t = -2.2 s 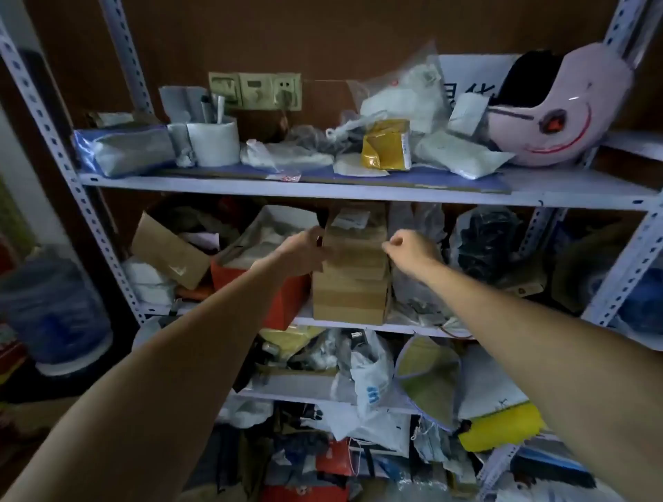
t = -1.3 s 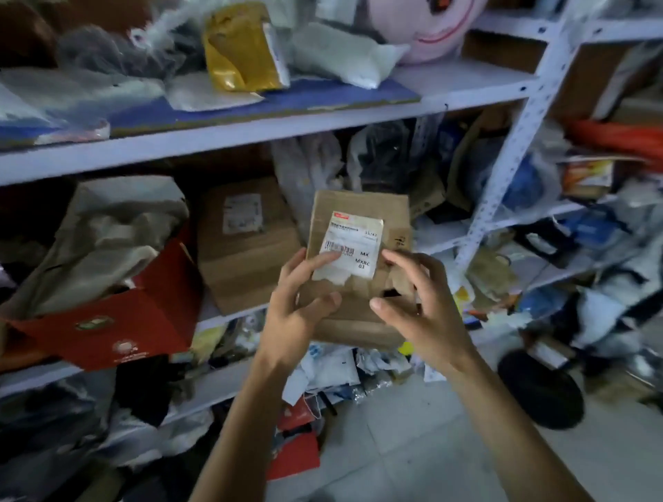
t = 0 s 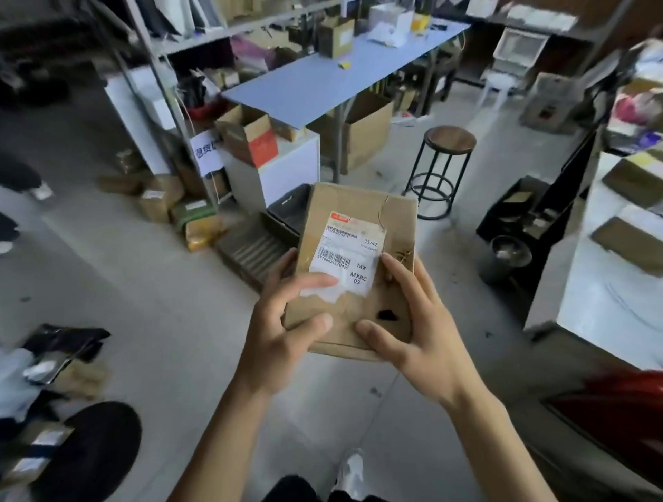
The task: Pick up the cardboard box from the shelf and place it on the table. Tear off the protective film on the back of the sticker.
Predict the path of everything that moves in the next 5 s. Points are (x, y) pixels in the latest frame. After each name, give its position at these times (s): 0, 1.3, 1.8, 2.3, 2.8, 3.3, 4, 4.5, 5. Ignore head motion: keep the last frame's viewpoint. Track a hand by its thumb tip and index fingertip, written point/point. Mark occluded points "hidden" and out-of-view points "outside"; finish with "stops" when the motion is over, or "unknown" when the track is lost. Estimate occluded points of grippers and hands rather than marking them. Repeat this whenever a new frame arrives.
taped cardboard box with torn shipping label: (354, 269) (435, 86) (431, 54) (421, 32) (396, 19) (369, 12) (357, 53) (354, 63) (345, 69)
left hand: (328, 321)/(337, 286) (423, 92)/(428, 82) (423, 60)/(428, 47) (415, 34)/(418, 25) (400, 16)/(395, 9) (373, 12)/(368, 5) (365, 52)/(358, 47) (376, 62)/(365, 60) (355, 72)/(350, 58)
right hand: (359, 324)/(382, 252) (438, 94)/(452, 73) (438, 54)/(445, 39) (428, 30)/(431, 20) (406, 14)/(401, 9) (381, 7)/(373, 0) (368, 46)/(358, 42) (365, 60)/(358, 55) (359, 62)/(351, 52)

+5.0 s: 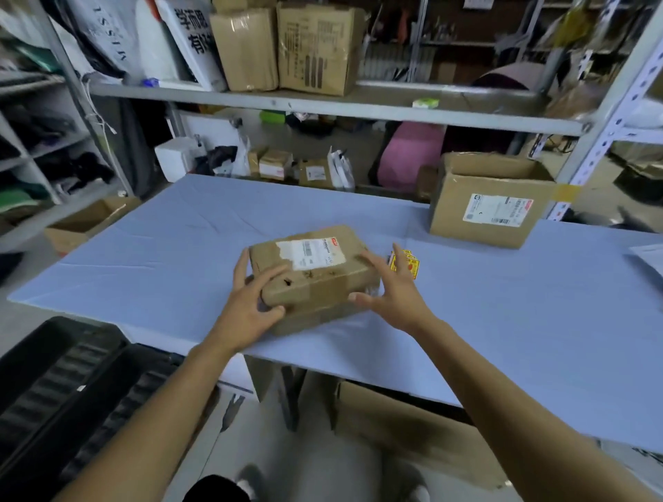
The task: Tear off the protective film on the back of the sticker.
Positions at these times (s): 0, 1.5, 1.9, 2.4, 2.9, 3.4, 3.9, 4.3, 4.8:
taped cardboard box with torn shipping label: (314, 277) (315, 244) stops
left hand: (283, 310)/(288, 266) (405, 261)/(401, 258) (402, 263)/(401, 258) (406, 262)/(411, 254) (404, 261)/(408, 250) (401, 259)/(408, 258) stops
right hand: (351, 295)/(361, 253) (407, 262)/(405, 267) (409, 261)/(409, 267) (412, 258)/(407, 261) (413, 261)/(405, 264) (411, 260)/(404, 264) (410, 264)/(405, 265) stops

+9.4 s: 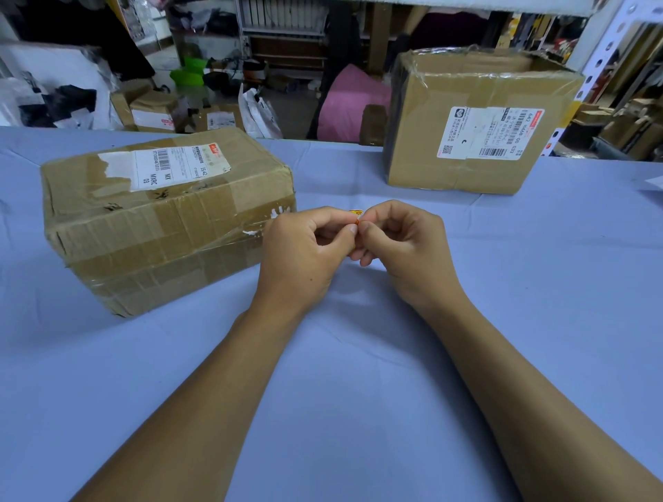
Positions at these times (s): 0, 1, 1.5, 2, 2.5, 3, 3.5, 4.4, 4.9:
left hand: (347, 226)/(359, 218) (348, 225)/(359, 215) (347, 227)/(363, 216) (351, 220)/(359, 227) (346, 227)/(358, 232) (348, 224)/(359, 229) (347, 226)/(364, 228) (350, 236)/(353, 236) (353, 226)/(356, 230)
right hand: (364, 227)/(359, 233) (365, 229)/(361, 233) (366, 230)/(362, 234) (360, 230)/(362, 240) (359, 238)/(359, 242) (362, 233)/(361, 240) (365, 233)/(364, 240) (359, 240)/(359, 240) (364, 231)/(363, 236)

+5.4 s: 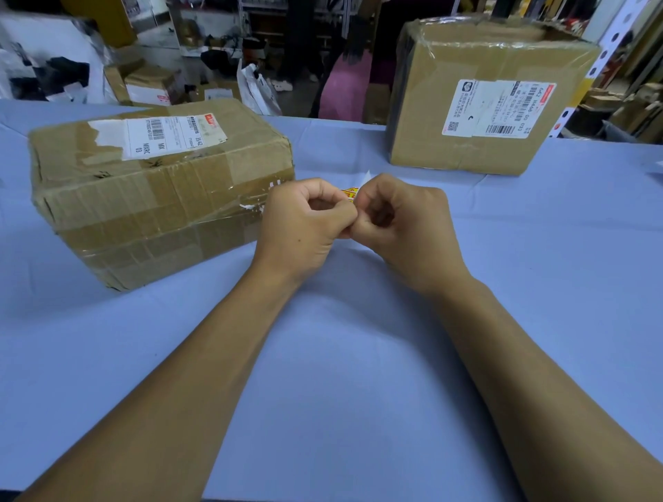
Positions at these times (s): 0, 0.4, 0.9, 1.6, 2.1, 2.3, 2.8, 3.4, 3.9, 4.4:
left hand: (348, 213)/(357, 212) (349, 207)/(353, 211) (354, 193)/(350, 183) (351, 193)/(348, 186) (352, 200)/(352, 199) (354, 201)/(362, 197) (351, 199)/(360, 194) (352, 201)/(361, 196) (350, 202)/(358, 195) (346, 204)/(353, 209)
right hand: (358, 217)/(360, 216) (364, 216)/(360, 217) (363, 196)/(374, 191) (363, 200)/(357, 203) (365, 204)/(364, 207) (369, 203)/(366, 205) (367, 203)/(364, 203) (368, 207)/(360, 211) (367, 205)/(360, 212) (366, 220)/(361, 226)

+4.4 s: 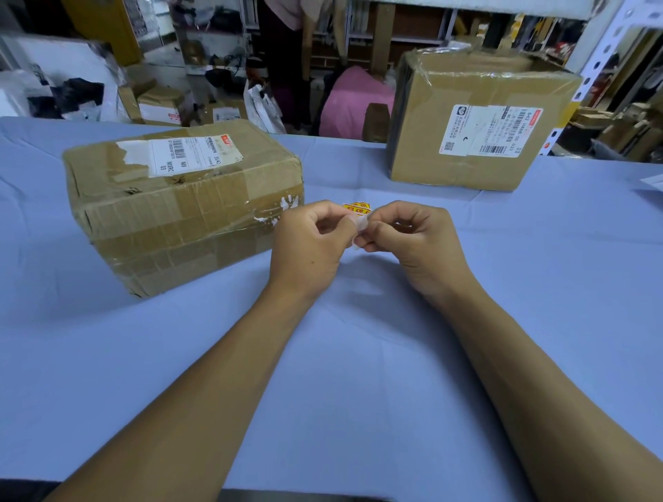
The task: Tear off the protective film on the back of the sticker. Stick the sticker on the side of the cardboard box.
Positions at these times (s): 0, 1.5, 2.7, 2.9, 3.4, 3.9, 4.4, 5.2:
yellow and red fragile sticker: (356, 215) (327, 268) (208, 255) (208, 249) (218, 241) stops
white sticker backing film: (358, 224) hidden (423, 285) stops
left hand: (352, 217)/(359, 222) (301, 241)/(318, 249) (189, 245)/(171, 233) (192, 236)/(164, 235) (201, 222)/(171, 224) (185, 205)/(159, 168) (194, 212)/(156, 169) (212, 234)/(148, 167)
right hand: (370, 232)/(366, 238) (343, 264)/(336, 276) (223, 239)/(243, 265) (223, 232)/(244, 257) (233, 226)/(258, 254) (221, 210)/(226, 166) (222, 211)/(227, 165) (223, 252)/(232, 171)

